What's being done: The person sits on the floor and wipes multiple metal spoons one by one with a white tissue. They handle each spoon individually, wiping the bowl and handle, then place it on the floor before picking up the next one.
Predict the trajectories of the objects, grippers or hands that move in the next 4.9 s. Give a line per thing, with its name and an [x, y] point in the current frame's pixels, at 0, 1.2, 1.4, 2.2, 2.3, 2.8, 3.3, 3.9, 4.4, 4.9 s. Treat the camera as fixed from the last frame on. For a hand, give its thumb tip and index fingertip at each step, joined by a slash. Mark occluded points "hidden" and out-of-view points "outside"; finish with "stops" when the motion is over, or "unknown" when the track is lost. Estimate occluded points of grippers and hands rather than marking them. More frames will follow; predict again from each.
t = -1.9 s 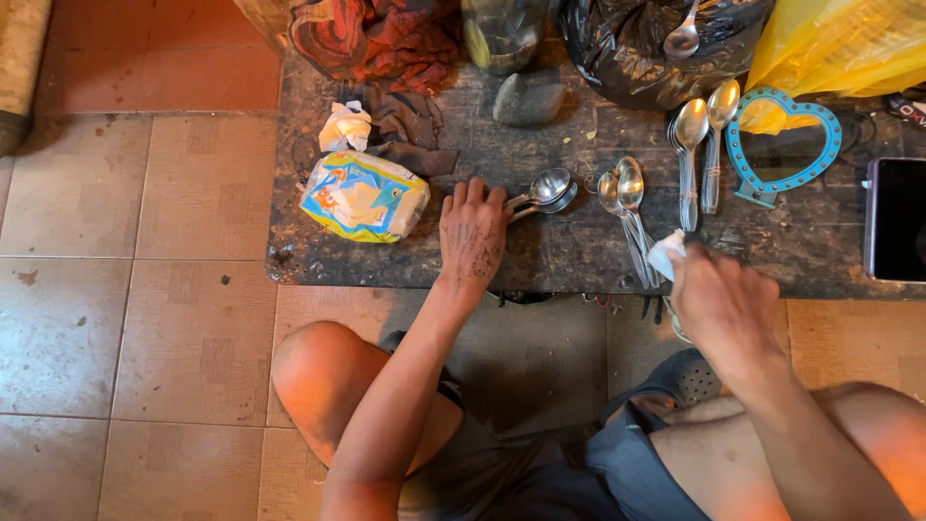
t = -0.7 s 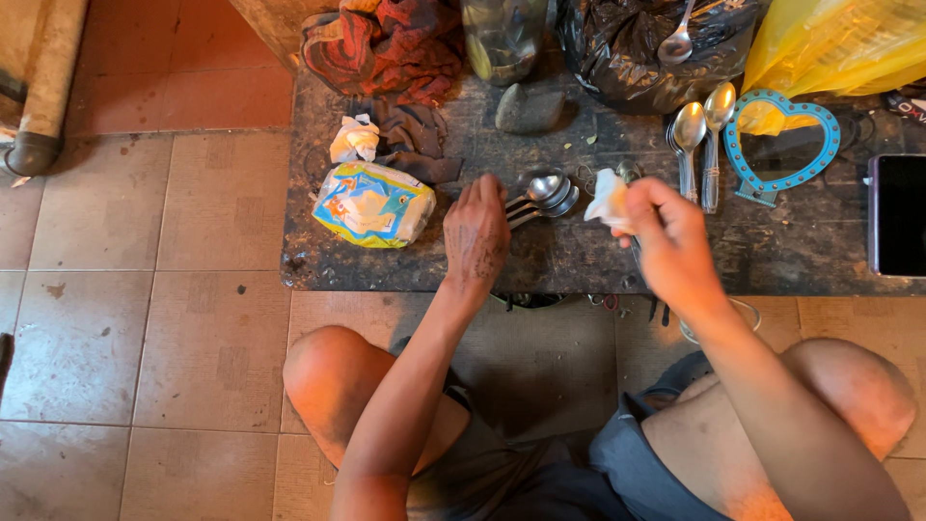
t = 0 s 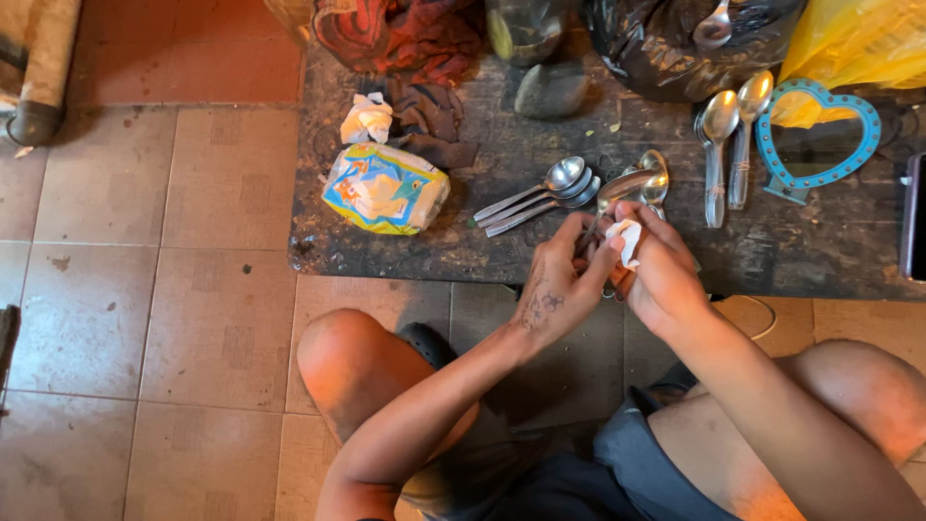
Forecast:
white tissue: [625, 242] [630, 191] [637, 200] [640, 210] [642, 212] [586, 305] [670, 203] [661, 189] [635, 245] [625, 268]
metal spoon: [605, 207] [625, 236] [601, 229] [619, 246] [617, 247] [558, 299] [639, 241] [629, 226] [606, 248] [579, 306]
left hand: [618, 241]/[604, 243] [611, 261]/[617, 269] [598, 246]/[607, 263] [612, 259]/[611, 280] [611, 261]/[607, 281] [541, 307]/[531, 313] [629, 257]/[636, 273] [622, 248]/[627, 254] [588, 269]/[582, 272] [552, 329]/[551, 328]
right hand: [628, 223]/[620, 210] [645, 192]/[663, 205] [665, 202]/[660, 206] [629, 210]/[641, 198] [636, 212]/[648, 201] [591, 305]/[595, 303] [679, 187]/[677, 193] [639, 195]/[645, 190] [655, 257]/[640, 229] [600, 328]/[593, 317]

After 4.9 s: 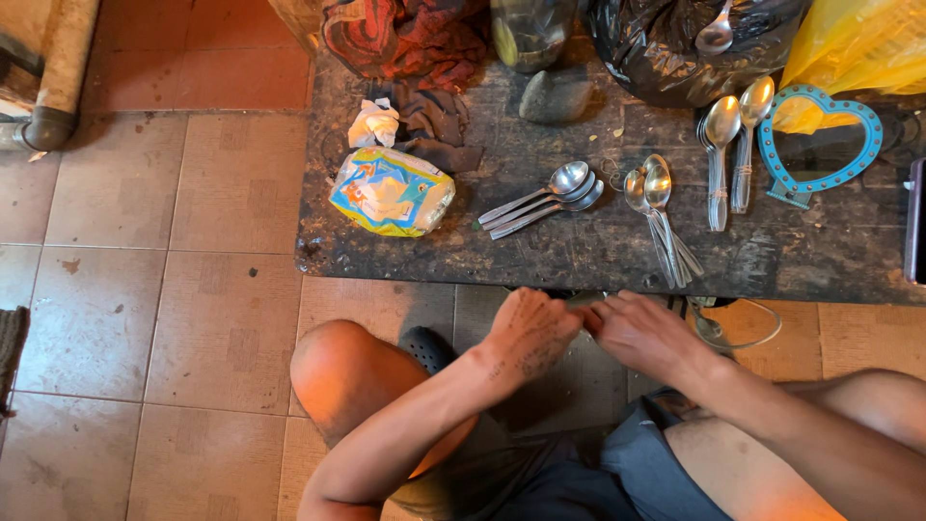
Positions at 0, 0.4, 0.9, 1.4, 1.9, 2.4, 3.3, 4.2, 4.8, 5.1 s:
white tissue: [632, 269] [624, 287] [698, 226] [698, 196] [677, 193] [618, 238] [598, 271] [687, 272] [682, 233] [667, 219]
metal spoon: [584, 307] [603, 290] [649, 227] [660, 213] [649, 211] [610, 200] [551, 200] [663, 215] [673, 210] hidden
metal spoon: [540, 192] [540, 192] [540, 192] [540, 192] [540, 192] [540, 192] [540, 192] [540, 192] [546, 187] [577, 181]
left hand: [558, 331]/[556, 330] [573, 296]/[580, 288] [629, 250]/[629, 237] [644, 237]/[654, 239] [648, 232]/[645, 220] [597, 203]/[597, 207] [502, 142]/[504, 151] [505, 213]/[516, 194] [511, 195]/[516, 189] [562, 208]/[564, 210]
right hand: [606, 329]/[599, 318] [640, 282]/[623, 267] [686, 204]/[701, 196] [713, 192]/[667, 201] [672, 189]/[643, 205] [614, 235]/[613, 262] [594, 275]/[603, 291] [689, 266]/[684, 283] [689, 239]/[693, 238] [671, 219]/[641, 220]

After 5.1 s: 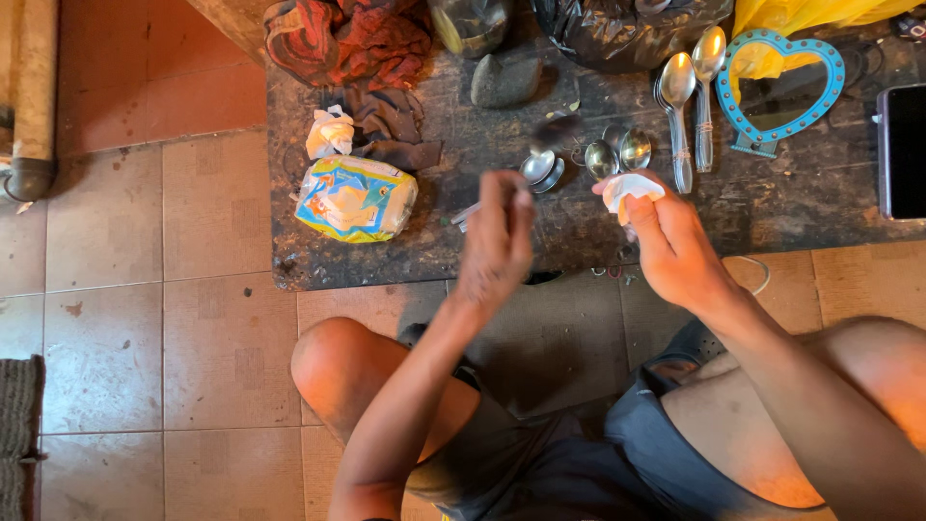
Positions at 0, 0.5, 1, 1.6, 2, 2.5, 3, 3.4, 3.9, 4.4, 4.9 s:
white tissue: [631, 192] [632, 206] [641, 201] [640, 195] [633, 195] [628, 204] [638, 199] [633, 226] [636, 237] [640, 250] [672, 181]
metal spoon: [527, 168] [577, 218] [588, 230] [591, 230] [598, 240] [598, 244] [591, 237] [582, 244] [586, 249] [591, 256] [618, 223]
left hand: [525, 194]/[528, 195] [568, 245]/[560, 225] [578, 259]/[571, 237] [581, 259]/[574, 240] [595, 267]/[585, 257] [597, 268]/[586, 268] [586, 259]/[576, 257] [563, 279]/[557, 265] [554, 322]/[562, 312] [548, 289]/[570, 263] [614, 241]/[607, 238]
right hand: [633, 193]/[607, 196] [628, 204]/[588, 187] [650, 195]/[607, 188] [644, 201]/[612, 170] [634, 199]/[592, 202] [612, 206]/[589, 231] [619, 200]/[603, 216] [620, 228]/[625, 220] [608, 305]/[593, 292] [654, 251]/[647, 240] [680, 176]/[639, 188]

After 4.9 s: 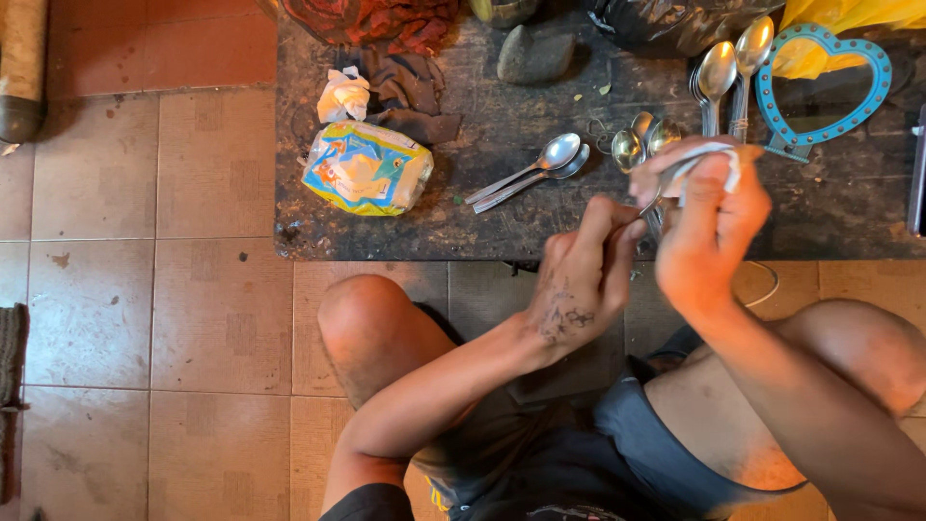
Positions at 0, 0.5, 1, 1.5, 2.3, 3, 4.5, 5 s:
white tissue: [705, 166] [652, 174] [605, 216] [586, 237] [647, 231] [692, 249] [597, 201] [614, 181]
metal spoon: [650, 205] [636, 169] [586, 197] [549, 187] [615, 167] [667, 194] hidden hidden
metal spoon: [528, 169] [528, 169] [528, 169] [528, 169] [528, 169] [528, 169] [565, 168] [567, 176]
left hand: [635, 226]/[628, 223] [626, 212]/[619, 202] [581, 188]/[587, 182] [514, 135]/[512, 141] [534, 169]/[520, 140] [501, 199]/[509, 185] [589, 204]/[584, 203] [563, 195]/[575, 220]
right hand: [715, 161]/[667, 172] [648, 164]/[615, 198] [596, 219]/[597, 246] [577, 231]/[594, 267] [646, 233]/[630, 255] [692, 246]/[700, 262] [612, 220]/[621, 214] [641, 194]/[655, 178]

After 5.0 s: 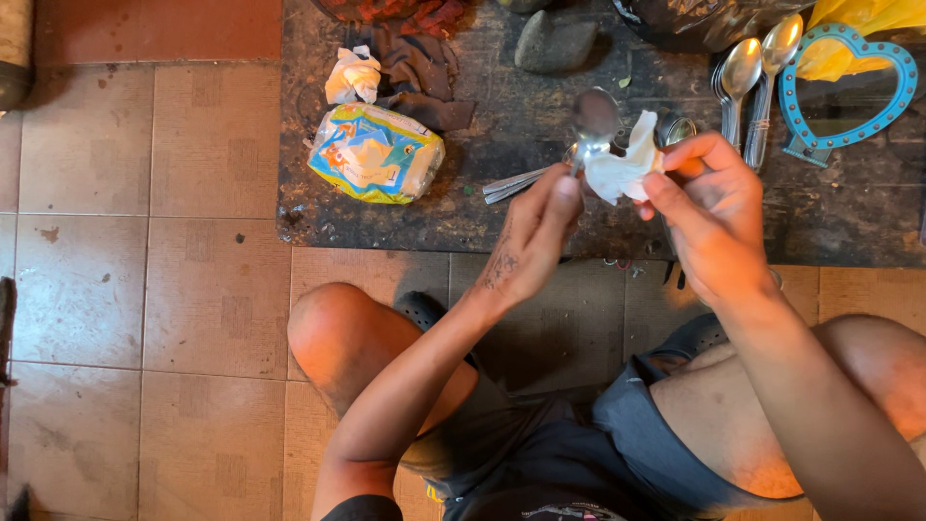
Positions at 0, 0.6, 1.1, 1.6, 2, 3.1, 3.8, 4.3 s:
white tissue: [625, 165] [661, 156] [663, 169] [612, 223] [586, 277] [698, 146] [679, 158] [674, 176]
metal spoon: [580, 156] [621, 191] [621, 206] [577, 219] [552, 268] [654, 185] [665, 160] [636, 197]
left hand: [573, 177]/[583, 204] [607, 217]/[615, 230] [612, 229]/[607, 249] [534, 245]/[535, 241] [526, 278]/[526, 280] [644, 218]/[648, 241] [641, 205]/[653, 214] [624, 218]/[632, 230]
right hand: [652, 179]/[667, 163] [649, 169]/[651, 157] [645, 162]/[656, 163] [621, 224]/[636, 221] [607, 265]/[609, 259] [702, 138]/[645, 161] [666, 152]/[637, 184] [689, 153]/[662, 179]

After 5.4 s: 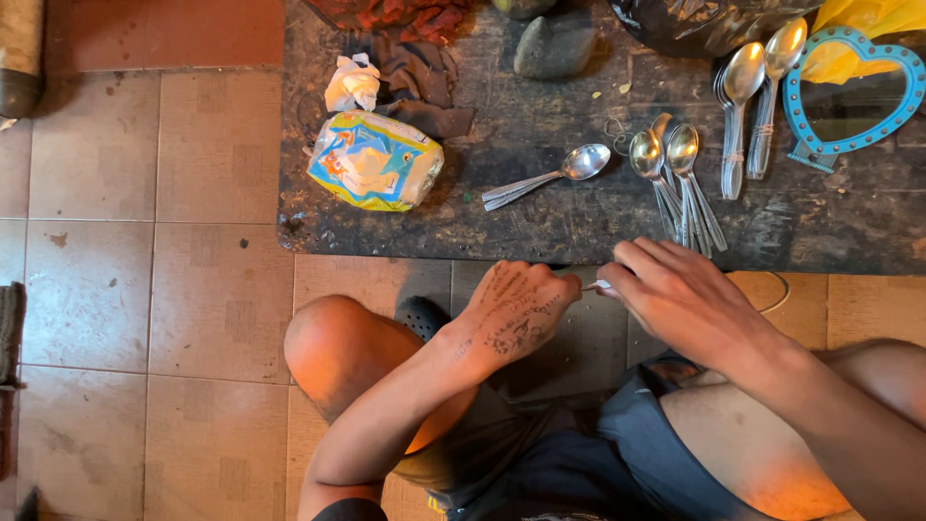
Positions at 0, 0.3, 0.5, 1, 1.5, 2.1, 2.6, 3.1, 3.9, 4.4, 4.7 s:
white tissue: [603, 287] [609, 280] [612, 276] [666, 246] [750, 200] [693, 172] [689, 163] [683, 166] [663, 164] [663, 163] [634, 187]
metal spoon: [586, 287] [588, 284] [603, 273] [620, 249] [655, 216] [665, 182] [689, 165] [685, 163] hidden hidden hidden
metal spoon: [553, 175] [553, 175] [553, 175] [553, 175] [553, 175] [553, 175] [553, 175] [553, 175] [555, 167] [551, 164] [564, 141]
left hand: [558, 298]/[561, 299] [575, 295]/[567, 293] [575, 283]/[581, 277] [575, 266]/[583, 259] [631, 240]/[641, 252] [642, 230]/[640, 213] [600, 220]/[592, 191] [519, 193]/[525, 176] [524, 175]/[522, 175] [527, 171]/[522, 169] [558, 167]/[554, 170]
right hand: [619, 296]/[614, 274] [628, 291]/[614, 275] [637, 280]/[615, 260] [673, 253]/[662, 236] [720, 187]/[679, 198] [670, 177]/[649, 192] [685, 161]/[695, 168] [680, 168]/[709, 173] [667, 163]/[664, 166] [641, 172]/[647, 147] [600, 203]/[651, 180]

